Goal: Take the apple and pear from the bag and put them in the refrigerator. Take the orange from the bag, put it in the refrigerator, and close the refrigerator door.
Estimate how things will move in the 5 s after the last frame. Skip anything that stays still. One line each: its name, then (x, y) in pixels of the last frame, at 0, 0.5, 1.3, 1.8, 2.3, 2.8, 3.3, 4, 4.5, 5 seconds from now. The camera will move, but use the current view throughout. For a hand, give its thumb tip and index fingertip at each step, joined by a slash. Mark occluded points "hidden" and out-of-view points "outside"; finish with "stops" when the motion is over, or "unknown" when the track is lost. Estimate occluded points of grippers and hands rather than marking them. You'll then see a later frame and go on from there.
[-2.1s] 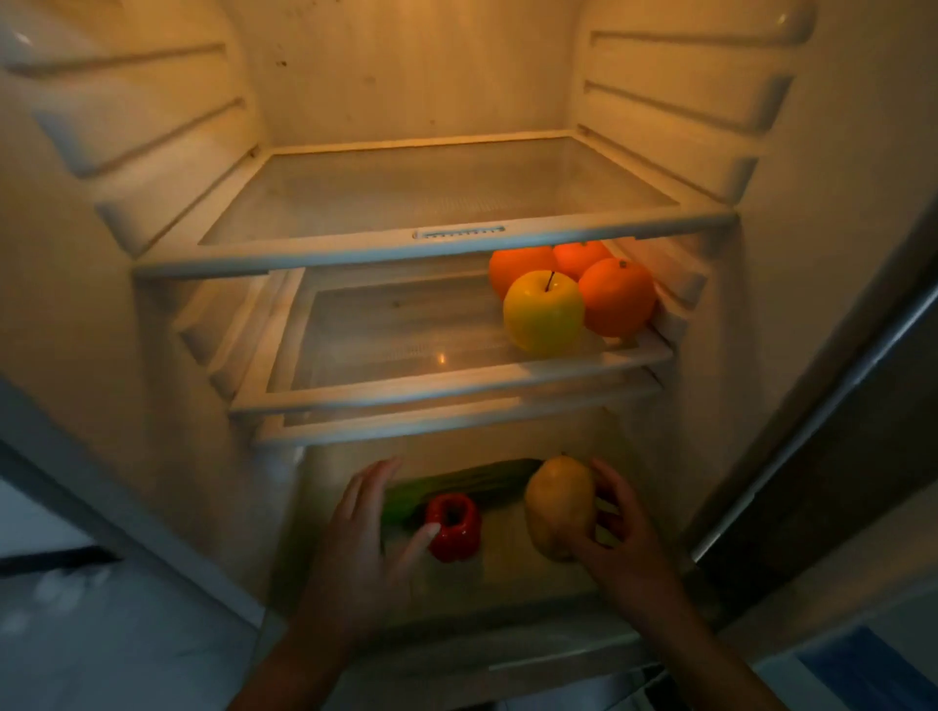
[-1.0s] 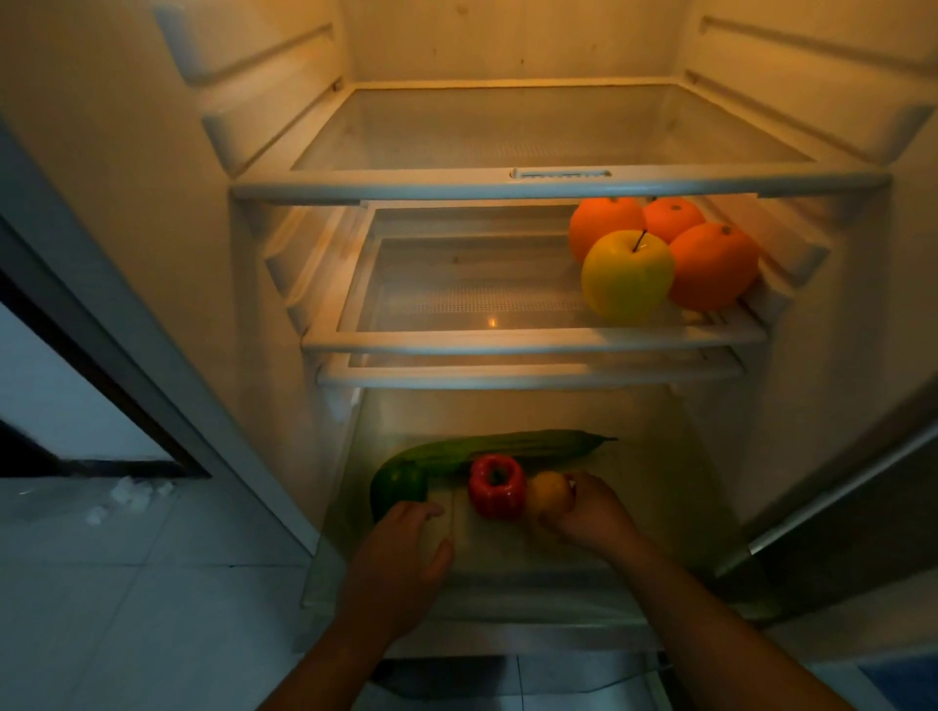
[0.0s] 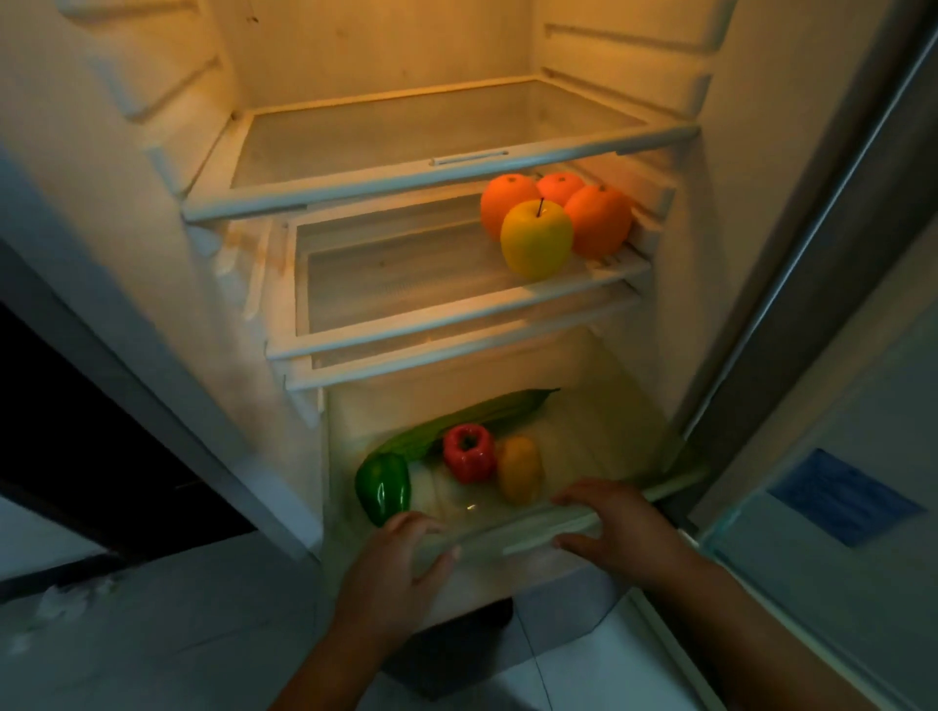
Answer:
translucent crisper drawer: (495, 476) (491, 473) (483, 415) (488, 410) (483, 401) (478, 397) (468, 398) (468, 398) hidden hidden
left hand: (463, 549)/(451, 528) (467, 549)/(465, 522) (438, 454)/(438, 448) (455, 557)/(434, 441) (445, 543)/(433, 425) (447, 530)/(429, 420) (440, 495)/(420, 436) outside outside unknown
right hand: (548, 538)/(546, 498) (552, 527)/(556, 521) (515, 432)/(516, 429) (534, 463)/(533, 405) (521, 446)/(528, 392) (514, 472)/(526, 384) (523, 472)/(536, 418) outside outside unknown

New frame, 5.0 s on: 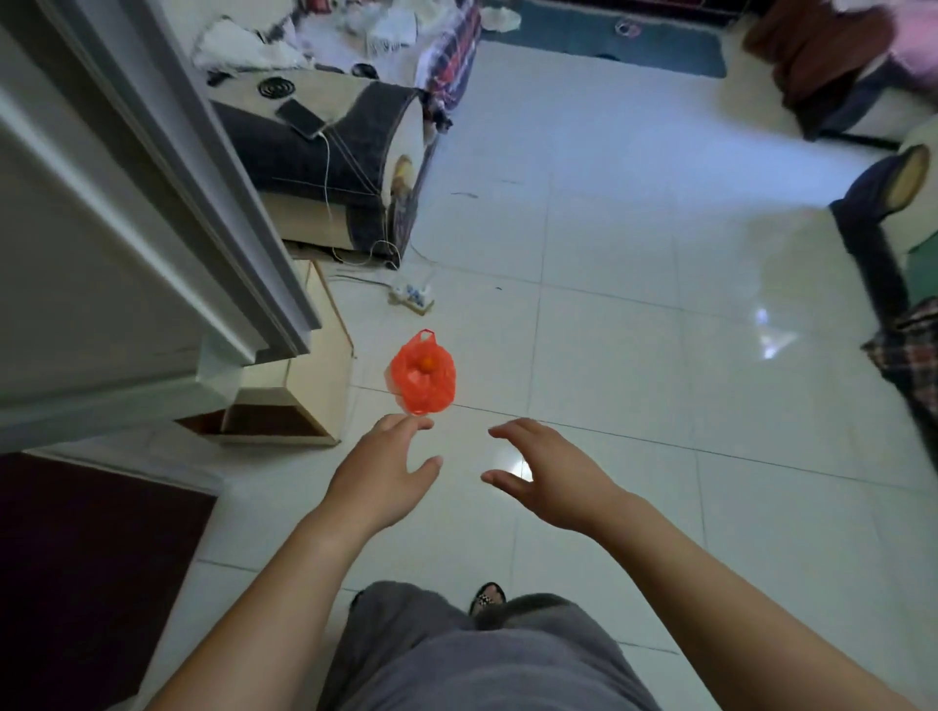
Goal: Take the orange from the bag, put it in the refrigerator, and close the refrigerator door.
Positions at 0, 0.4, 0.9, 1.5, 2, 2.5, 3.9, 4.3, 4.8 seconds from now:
left hand: (440, 448)/(432, 411) (434, 330)/(428, 309) (422, 249)/(411, 235) (434, 260)/(418, 260) (422, 350)/(409, 346) (431, 366)/(418, 361) (437, 374)/(423, 370) (440, 369)/(424, 368) (443, 367)/(427, 365)
right hand: (481, 471)/(488, 425) (478, 322)/(478, 296) (450, 225)/(440, 212) (460, 230)/(445, 229) (419, 333)/(405, 329) (436, 357)/(419, 351) (448, 369)/(426, 362) stops

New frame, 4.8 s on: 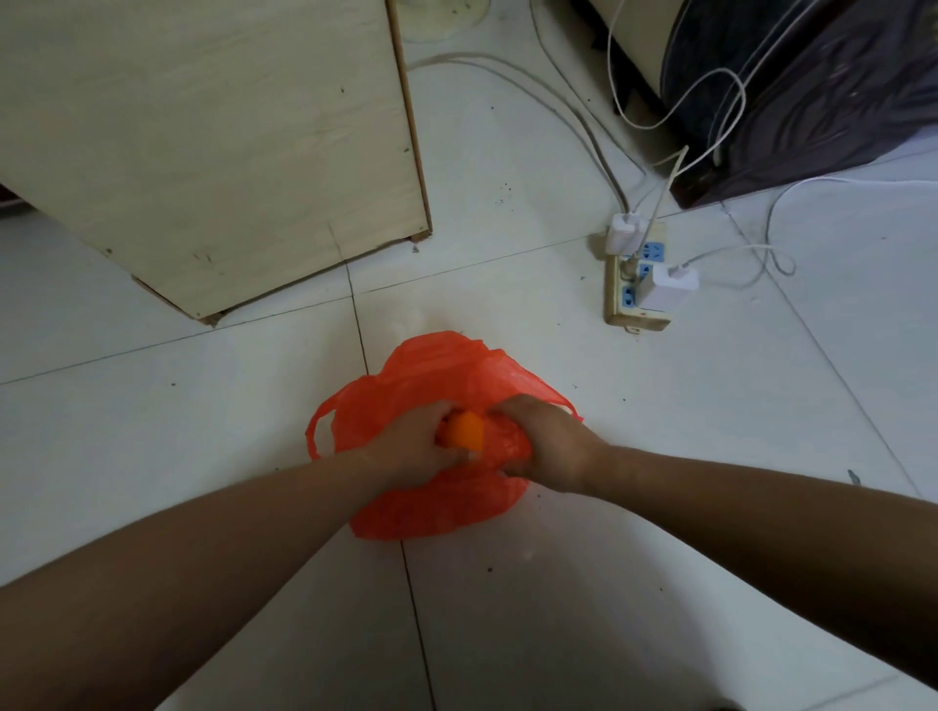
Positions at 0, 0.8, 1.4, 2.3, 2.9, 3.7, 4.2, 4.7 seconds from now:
orange: (469, 432) (408, 362) (440, 84) hidden hidden hidden hidden hidden
left hand: (475, 454)/(465, 404) (395, 361)/(382, 327) outside unknown
right hand: (495, 471)/(484, 401) (423, 397)/(418, 315) (437, 88)/outside unknown

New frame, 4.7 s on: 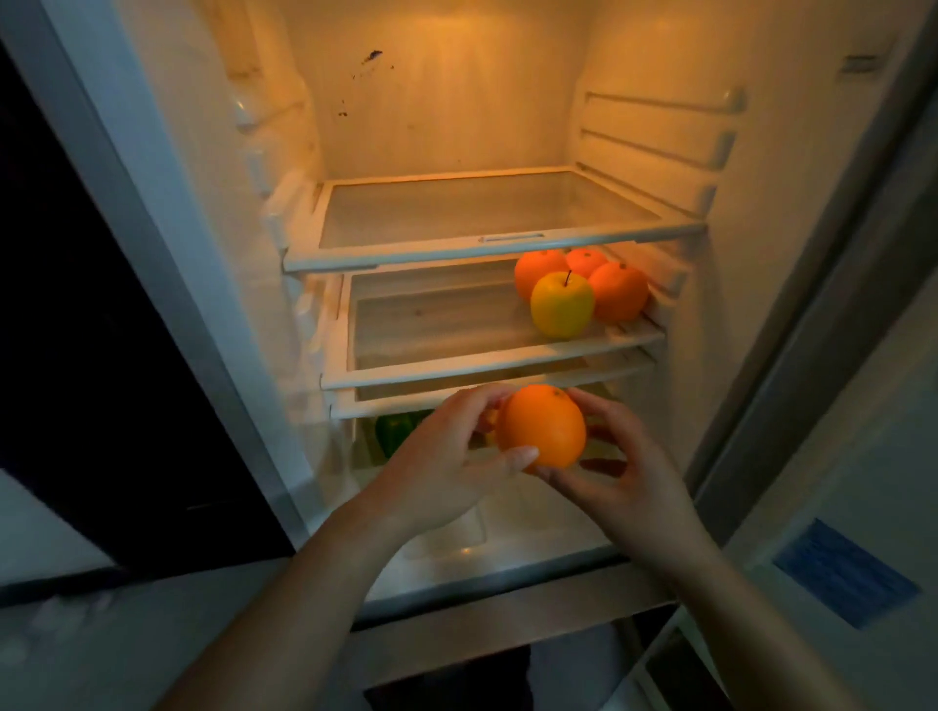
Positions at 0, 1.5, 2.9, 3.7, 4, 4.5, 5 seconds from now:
orange: (541, 428) (501, 305) stops
left hand: (543, 451)/(530, 383) (518, 321)/(498, 268) (509, 444)/(500, 375) outside/(711, 696) outside unknown
right hand: (536, 474)/(565, 390) (561, 330)/(574, 281) (565, 476)/(595, 406) outside outside unknown

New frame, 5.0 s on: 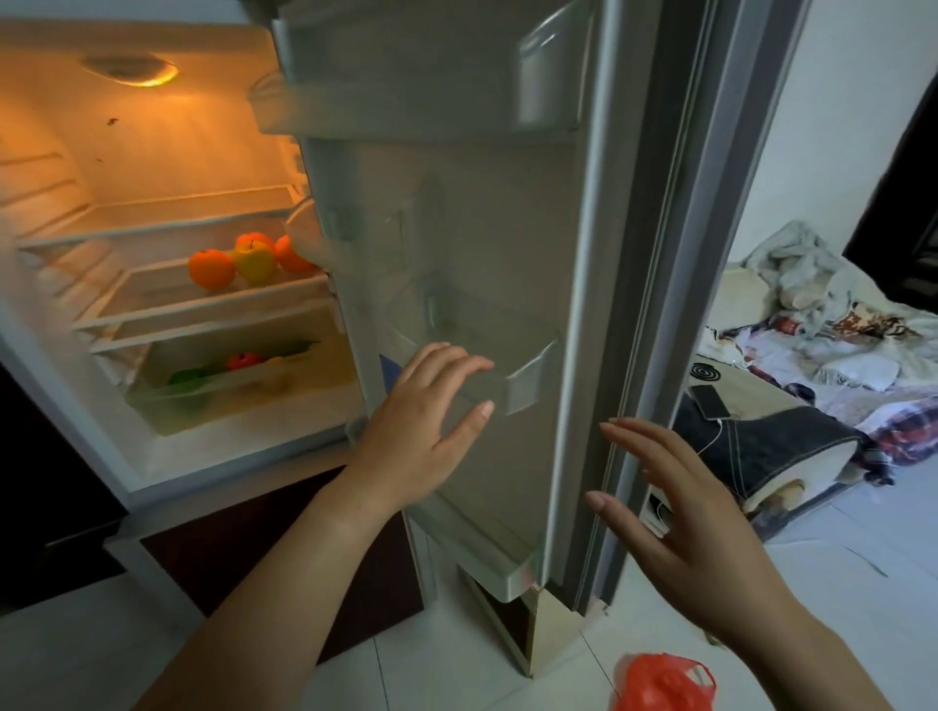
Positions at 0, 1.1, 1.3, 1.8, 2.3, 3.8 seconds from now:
dark red refrigerator door: (528, 293) (95, 395) outside (43, 256) (78, 232) (83, 217)
left hand: (489, 398)/(493, 361) outside outside outside outside outside
right hand: (590, 507)/(591, 422) (23, 709)/(119, 521) outside outside/(16, 333) (26, 397)/(43, 315) (37, 320)/(35, 236)

